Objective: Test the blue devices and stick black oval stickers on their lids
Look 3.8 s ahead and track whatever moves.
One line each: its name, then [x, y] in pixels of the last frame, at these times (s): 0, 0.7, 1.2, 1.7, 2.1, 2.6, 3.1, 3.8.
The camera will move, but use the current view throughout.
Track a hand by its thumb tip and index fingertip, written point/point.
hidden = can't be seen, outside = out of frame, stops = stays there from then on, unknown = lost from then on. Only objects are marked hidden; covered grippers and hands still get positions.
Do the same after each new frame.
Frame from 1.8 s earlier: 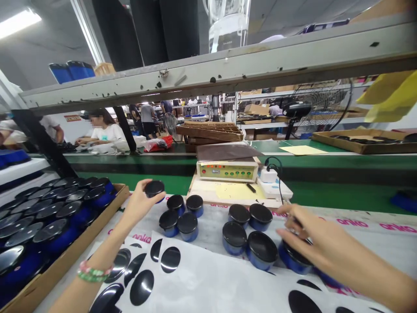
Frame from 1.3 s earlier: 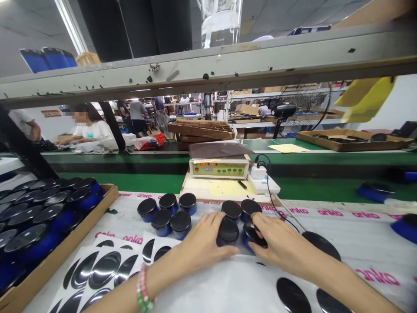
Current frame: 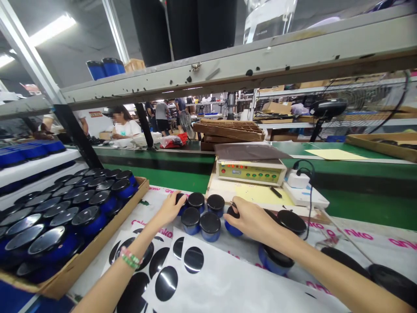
blue device with black lid: [291, 224] [291, 224] [291, 224] [294, 223] [328, 227] [336, 227] stops
blue device with black lid: [233, 219] [222, 222] [217, 227] [221, 224] stops
blue device with black lid: [276, 258] [276, 258] [276, 258] [276, 258] [276, 258] [281, 255] [308, 247] [338, 258]
blue device with black lid: [343, 263] [343, 263] [343, 263] [343, 263] [341, 271] [327, 257] [332, 263] [332, 263]
blue device with black lid: [393, 285] [393, 285] [393, 285] [392, 294] [373, 292] [351, 271] [370, 284] [370, 284]
blue device with black lid: hidden hidden outside outside outside outside outside [327, 223]
left hand: [184, 196]/[182, 192] [214, 243]/[212, 214] [221, 233]/[221, 205] [315, 240]/[292, 211] [350, 249]/[331, 220] [299, 284]/[293, 247] [330, 240]/[321, 217] [305, 193]/[322, 204]
right hand: [227, 213]/[236, 213] [224, 231]/[223, 221] [281, 185]/[293, 191] [365, 303]/[389, 299] [347, 298]/[357, 284] [332, 280]/[341, 269] outside [390, 238]/[406, 269]

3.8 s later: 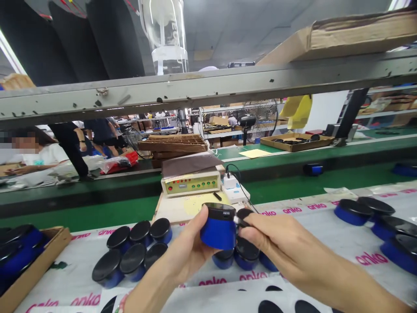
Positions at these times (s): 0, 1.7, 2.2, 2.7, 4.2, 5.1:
blue device with black lid: [245, 216] [245, 216] [245, 216] [245, 216] [245, 216] [238, 222]
blue device with black lid: [246, 252] [246, 252] [246, 252] [246, 252] [246, 252] [257, 252]
blue device with black lid: [219, 226] [228, 238] [228, 241] [231, 248] [253, 221] [257, 225]
left hand: [205, 204]/[223, 207] [231, 270]/[229, 226] [231, 264]/[232, 240] [229, 278]/[235, 241] [235, 291]/[230, 244] [245, 238]/[241, 213]

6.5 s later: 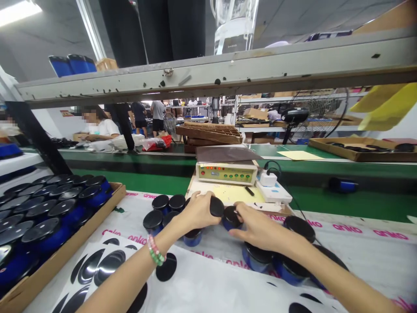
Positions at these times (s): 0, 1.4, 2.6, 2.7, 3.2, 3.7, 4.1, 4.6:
blue device with black lid: [259, 255] [294, 260] [223, 233] [213, 233] stops
blue device with black lid: [232, 218] hidden [262, 244] [262, 244] [289, 253] [294, 262] stops
blue device with black lid: [293, 268] hidden [302, 262] [302, 262] [322, 257] [325, 265] stops
blue device with black lid: [343, 185] [343, 185] [343, 185] [343, 185] [343, 185] [333, 181] [327, 165] [286, 205]
left hand: [220, 218]/[217, 200] [309, 296]/[294, 240] [222, 246]/[230, 220] [215, 246]/[223, 223] [296, 278]/[293, 238] [281, 223]/[271, 215] [274, 196]/[278, 196] [248, 184]/[287, 202]

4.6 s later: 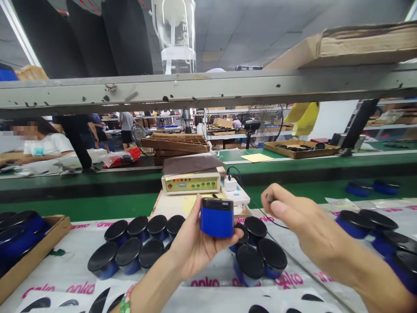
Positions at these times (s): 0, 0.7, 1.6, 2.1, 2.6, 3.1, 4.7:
blue device with black lid: [117, 233] [117, 233] [117, 233] [117, 233] [117, 233] [117, 233] [88, 241]
blue device with black lid: [250, 264] [250, 264] [250, 264] [250, 264] [250, 264] [248, 270] [247, 274]
blue device with black lid: [272, 257] [272, 257] [272, 257] [272, 257] [272, 254] [276, 267] [276, 267]
blue device with black lid: [217, 217] [212, 213] [211, 210] [225, 211] [219, 221] [176, 227] [176, 227]
left hand: [200, 196]/[231, 210] [225, 217]/[216, 197] [210, 224]/[227, 223] [218, 221]/[223, 192] [228, 240]/[229, 217] [255, 304]/[240, 258] [101, 230]/[95, 228]
right hand: [267, 204]/[272, 222] [242, 217]/[230, 214] [229, 218]/[227, 225] [248, 215]/[252, 223] [274, 266]/[275, 258] [255, 243]/[262, 239] [238, 212]/[246, 212]

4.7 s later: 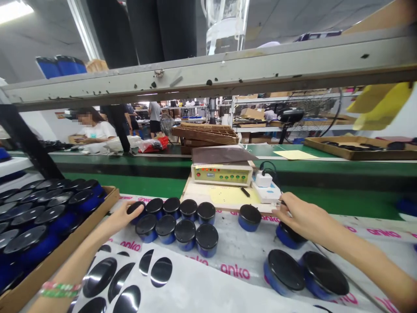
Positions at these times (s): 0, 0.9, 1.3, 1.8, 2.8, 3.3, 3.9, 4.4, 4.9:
blue device with black lid: [250, 217] [273, 240] [269, 228] stops
blue device with black lid: [284, 271] [284, 271] [287, 262] [299, 272] [270, 273] [123, 229] [134, 225] stops
blue device with black lid: [324, 276] [315, 263] [312, 258] [327, 265] [320, 263] [316, 262] [317, 267] [309, 261] [309, 261]
left hand: [145, 204]/[139, 202] [293, 276]/[288, 229] [291, 292]/[296, 247] [307, 306]/[307, 259] [274, 284]/[270, 242] [130, 227]/[121, 220] [238, 254]/[241, 231] [279, 235]/[275, 206] [313, 252]/[315, 239]

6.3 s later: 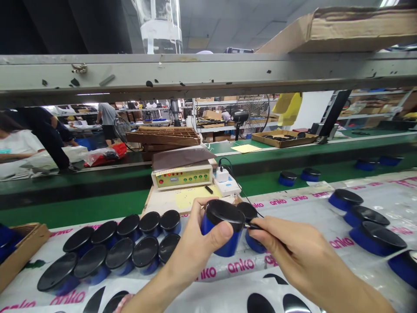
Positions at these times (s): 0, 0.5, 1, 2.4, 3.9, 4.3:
blue device with black lid: hidden hidden hidden [234, 216] [192, 224] [192, 224]
blue device with black lid: [255, 242] [255, 242] [255, 242] [255, 242] [252, 244] [266, 241]
blue device with black lid: [223, 227] [231, 230] [232, 232] [275, 231] [249, 215] [252, 213]
left hand: [230, 223]/[219, 204] [239, 246]/[242, 216] [236, 248]/[257, 252] [244, 229]/[246, 205] [263, 262]/[251, 224] [265, 243]/[259, 222]
right hand: [254, 232]/[249, 235] [253, 236]/[246, 243] [253, 246]/[256, 259] [270, 234]/[274, 227] [252, 216]/[250, 209] unknown

